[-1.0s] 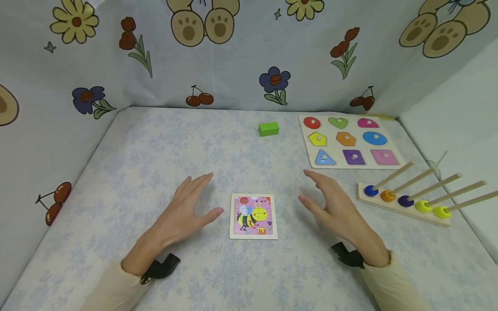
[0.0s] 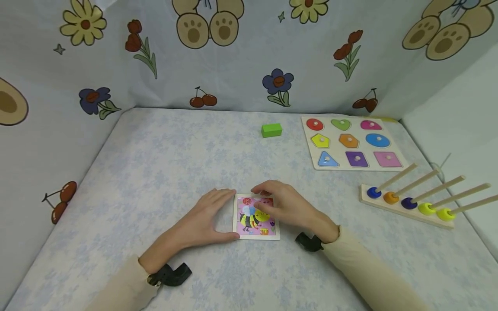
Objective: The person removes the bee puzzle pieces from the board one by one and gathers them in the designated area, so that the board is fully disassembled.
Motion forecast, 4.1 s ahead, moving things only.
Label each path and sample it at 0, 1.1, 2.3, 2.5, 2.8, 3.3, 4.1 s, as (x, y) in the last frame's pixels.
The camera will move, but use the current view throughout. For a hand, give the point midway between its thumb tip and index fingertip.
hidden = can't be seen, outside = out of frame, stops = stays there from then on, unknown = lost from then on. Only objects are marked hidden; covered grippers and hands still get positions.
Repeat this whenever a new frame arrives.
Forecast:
right hand: (257, 201) (247, 204) stops

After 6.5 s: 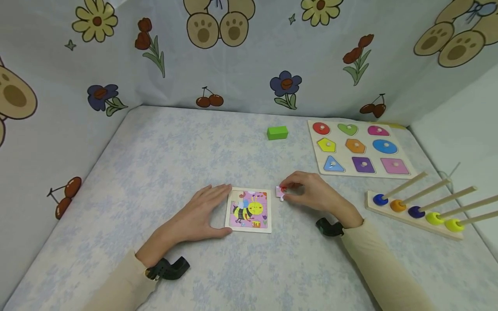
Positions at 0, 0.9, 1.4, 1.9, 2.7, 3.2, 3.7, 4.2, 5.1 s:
right hand: (286, 195) (285, 194) (264, 198) (255, 199) stops

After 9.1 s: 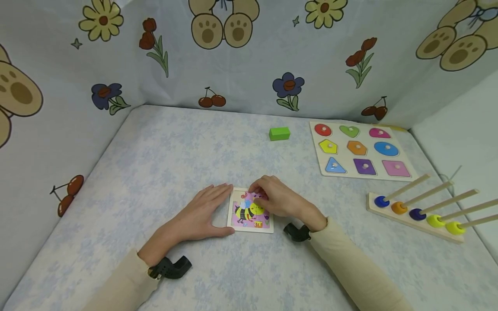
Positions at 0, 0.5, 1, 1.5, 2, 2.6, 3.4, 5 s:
pink edge puzzle piece with blue wing tip: (251, 196) (251, 195) (252, 196) (252, 195) (252, 192) (273, 185) (299, 194) hidden
right hand: (256, 198) (256, 198) (255, 199) (257, 197) (259, 194) (282, 187) (308, 195) (277, 198)

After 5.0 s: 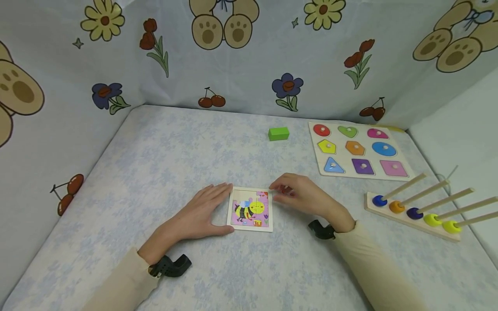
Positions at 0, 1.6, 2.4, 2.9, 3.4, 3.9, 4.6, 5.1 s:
pink corner puzzle piece with yellow tab: (263, 196) (263, 196) (262, 196) (262, 197) (262, 196) (263, 196) (278, 193) (299, 195)
right hand: (276, 197) (266, 200) (266, 200) (266, 200) (266, 201) (267, 198) (283, 194) (305, 195)

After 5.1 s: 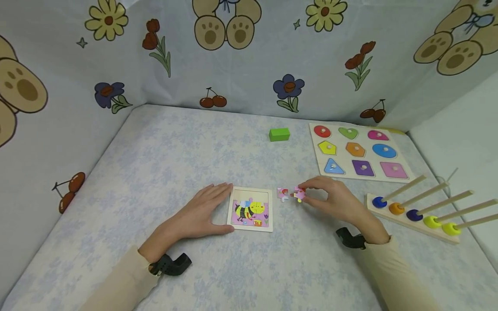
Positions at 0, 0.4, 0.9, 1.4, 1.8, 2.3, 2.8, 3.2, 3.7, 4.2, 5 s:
pink corner puzzle piece with yellow tab: (300, 195) (313, 199) stops
right hand: (305, 195) (320, 200) (321, 201) (321, 199) (296, 193) (260, 201) (246, 207) stops

